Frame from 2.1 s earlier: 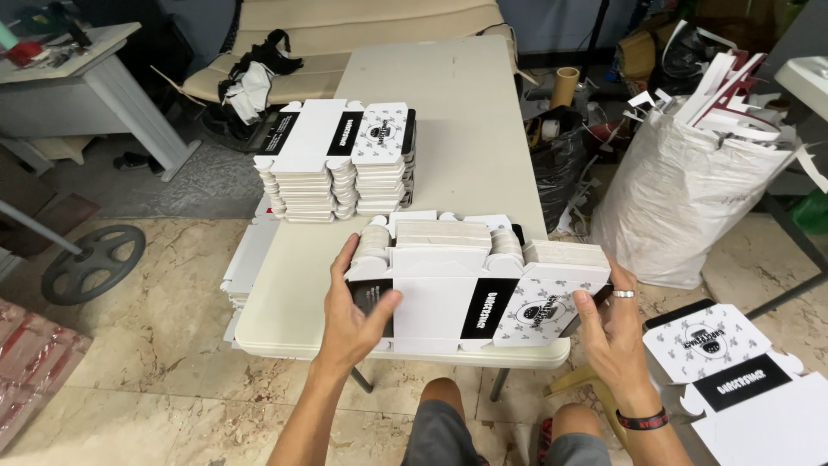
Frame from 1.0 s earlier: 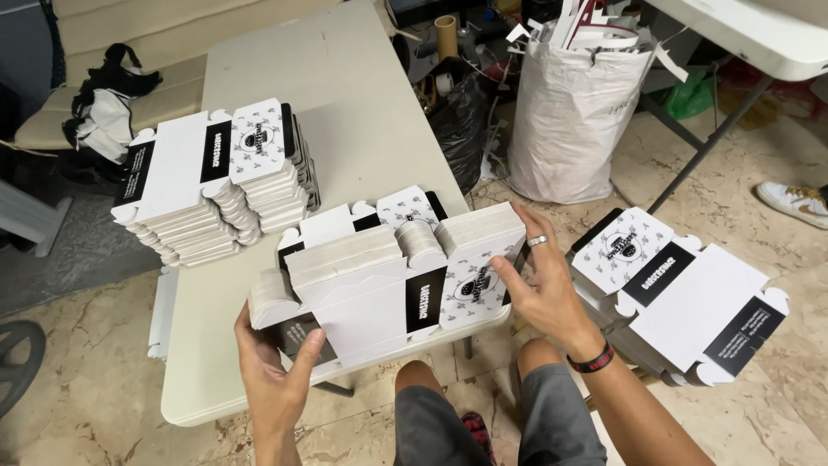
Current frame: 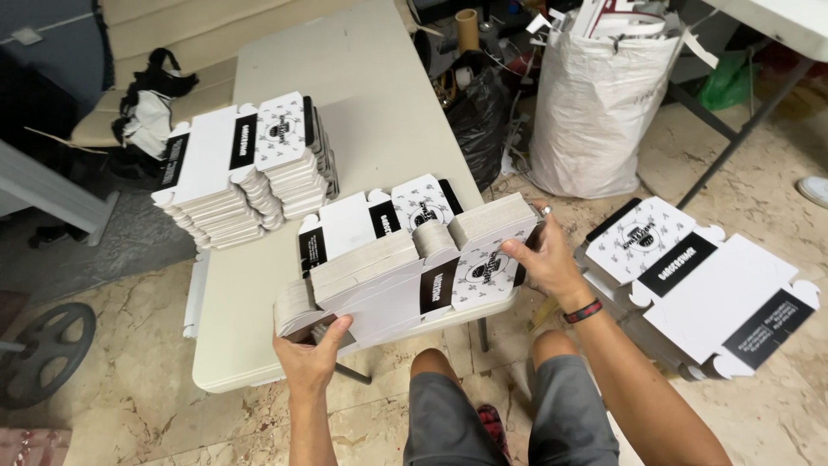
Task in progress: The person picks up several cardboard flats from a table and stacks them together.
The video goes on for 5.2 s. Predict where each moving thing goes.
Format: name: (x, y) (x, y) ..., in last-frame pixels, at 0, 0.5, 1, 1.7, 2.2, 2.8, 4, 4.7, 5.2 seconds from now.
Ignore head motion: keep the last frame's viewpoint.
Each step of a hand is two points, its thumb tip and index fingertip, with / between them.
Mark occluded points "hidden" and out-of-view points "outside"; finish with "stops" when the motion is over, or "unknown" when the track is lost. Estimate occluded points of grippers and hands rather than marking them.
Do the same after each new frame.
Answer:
bundle of black-and-white cardboard box flats: (408, 278) (487, 305) (489, 399) (492, 446) (483, 415) (513, 409) (543, 403) (536, 405) (534, 403)
left hand: (348, 315)/(328, 300) (428, 352)/(391, 325) (423, 382)/(424, 378) (412, 418)/(401, 409) (443, 356)/(438, 372) (417, 349)/(420, 381) (437, 351)/(446, 381) stops
right hand: (504, 241)/(518, 200) (567, 276)/(609, 256) (528, 323)/(538, 306) (503, 388)/(525, 376) (458, 407)/(489, 380) (521, 368)/(522, 333) (615, 424)/(585, 378) (603, 412)/(580, 388) (598, 413)/(579, 381)

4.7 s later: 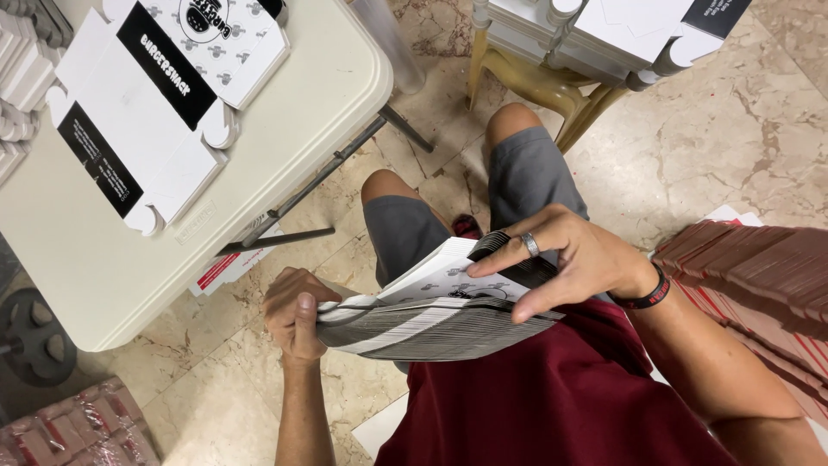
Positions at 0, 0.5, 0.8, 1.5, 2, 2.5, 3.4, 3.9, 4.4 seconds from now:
bundle of black-and-white cardboard box flats: (437, 308) (434, 308) (431, 307) (433, 298) (430, 298) (429, 297) (426, 289) stops
left hand: (304, 298)/(341, 307) (304, 299)/(340, 308) (304, 295)/(339, 309) (306, 292)/(338, 307) (305, 290)/(333, 309) (306, 289)/(336, 309) (308, 285)/(324, 308) stops
right hand: (509, 295)/(479, 274) (505, 296)/(476, 268) (501, 267)/(476, 255) (501, 298)/(475, 262) (493, 315)/(466, 262) (494, 305)/(467, 260) (485, 313)/(454, 252) (472, 254)/(440, 256) (475, 311)/(444, 257)

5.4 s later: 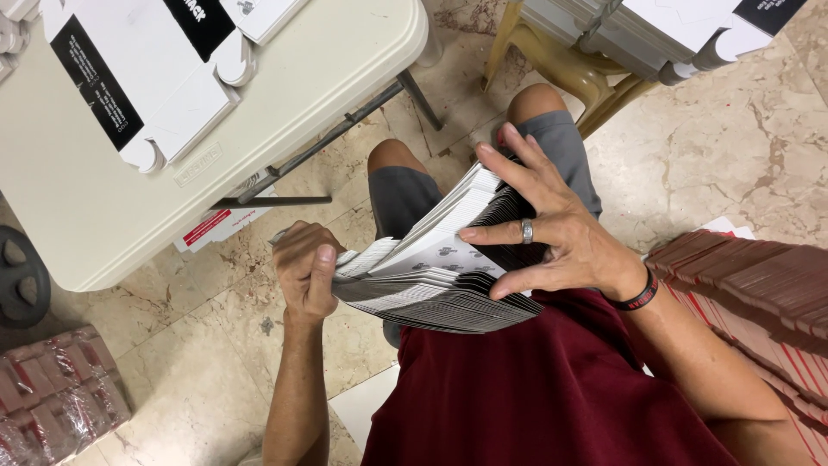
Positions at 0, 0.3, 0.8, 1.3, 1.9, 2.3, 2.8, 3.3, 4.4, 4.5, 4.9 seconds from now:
bundle of black-and-white cardboard box flats: (437, 261) (441, 261) (438, 258) (440, 258) (439, 264) (434, 260) (430, 265) (432, 264) (427, 268) (426, 268) (420, 265)
right hand: (490, 290)/(465, 233) (487, 287)/(465, 236) (487, 290)/(454, 242) (480, 290)/(453, 243) (470, 259)/(470, 220) (475, 309)/(448, 249) (465, 256)/(442, 253) (467, 300)/(443, 249) (453, 277)/(440, 235) (464, 288)/(429, 269) (448, 317)/(425, 258)

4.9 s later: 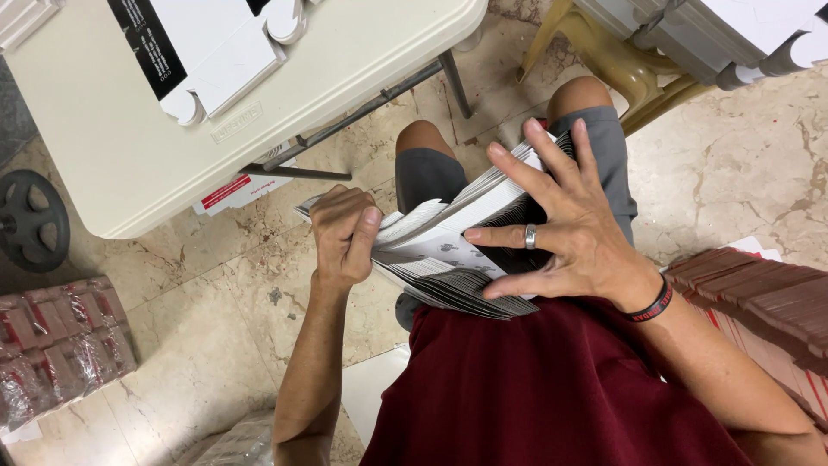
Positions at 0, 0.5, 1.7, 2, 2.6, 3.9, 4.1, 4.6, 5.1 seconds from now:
bundle of black-and-white cardboard box flats: (455, 239) (454, 242) (455, 243) (454, 244) (454, 245) (453, 244) (454, 242) (447, 254) (448, 250)
left hand: (372, 209)/(363, 241) (374, 209)/(368, 240) (377, 208)/(368, 242) (377, 209)/(366, 241) (378, 213)/(368, 244) (380, 209)/(371, 241) (381, 206)/(375, 238) (473, 302)/(469, 223) (319, 395)/(331, 401)
right hand: (478, 296)/(464, 231) (481, 254)/(461, 238) (479, 263)/(453, 241) (467, 290)/(454, 241) (478, 267)/(469, 236) (461, 295)/(447, 251) (462, 272)/(451, 249) (474, 254)/(480, 207) (469, 232)/(513, 198)

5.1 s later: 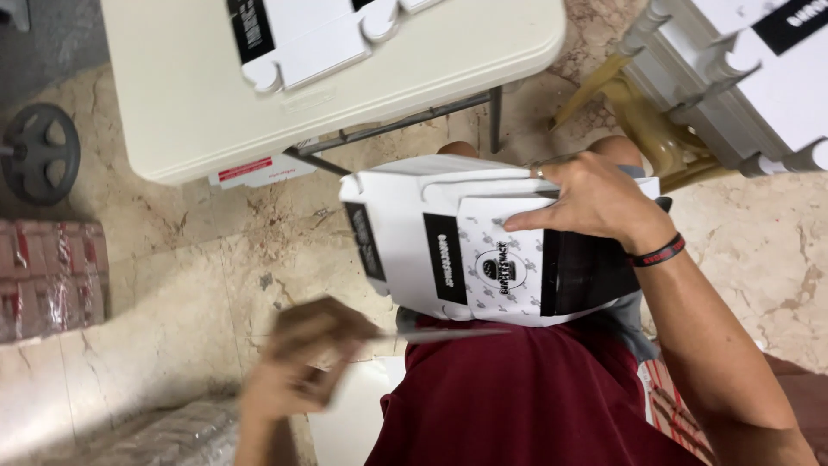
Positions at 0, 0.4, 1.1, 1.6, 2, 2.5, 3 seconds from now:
bundle of black-and-white cardboard box flats: (485, 243) (502, 237) (497, 229) (503, 219) (495, 205) (494, 197) (539, 158)
single black-and-white cardboard box flat: (408, 337) (162, 230) outside hidden hidden hidden hidden
left hand: (350, 338)/(361, 345) (13, 181)/(23, 236) outside unknown
right hand: (510, 230)/(557, 209) (527, 222)/(578, 200) (521, 244)/(575, 212) (518, 241)/(565, 221) (543, 258)/(565, 213) (590, 224)/(625, 193) (634, 196)/(661, 170)

